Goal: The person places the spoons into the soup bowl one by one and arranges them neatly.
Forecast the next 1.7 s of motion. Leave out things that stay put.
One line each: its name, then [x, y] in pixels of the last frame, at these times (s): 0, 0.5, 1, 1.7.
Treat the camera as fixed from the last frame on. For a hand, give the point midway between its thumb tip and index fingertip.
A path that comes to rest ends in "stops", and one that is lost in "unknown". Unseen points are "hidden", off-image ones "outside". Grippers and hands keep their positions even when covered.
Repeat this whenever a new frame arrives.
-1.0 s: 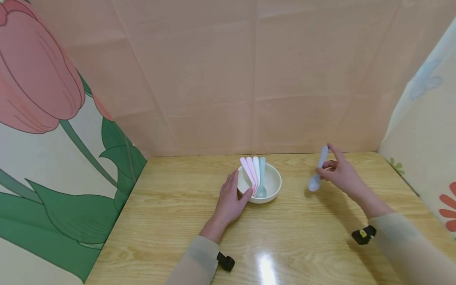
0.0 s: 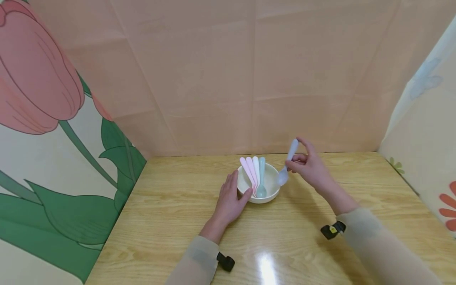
light blue plastic spoon: [288, 164] [275, 167] [268, 174] [265, 177]
right hand: [301, 149] [287, 153] [280, 159] [277, 162]

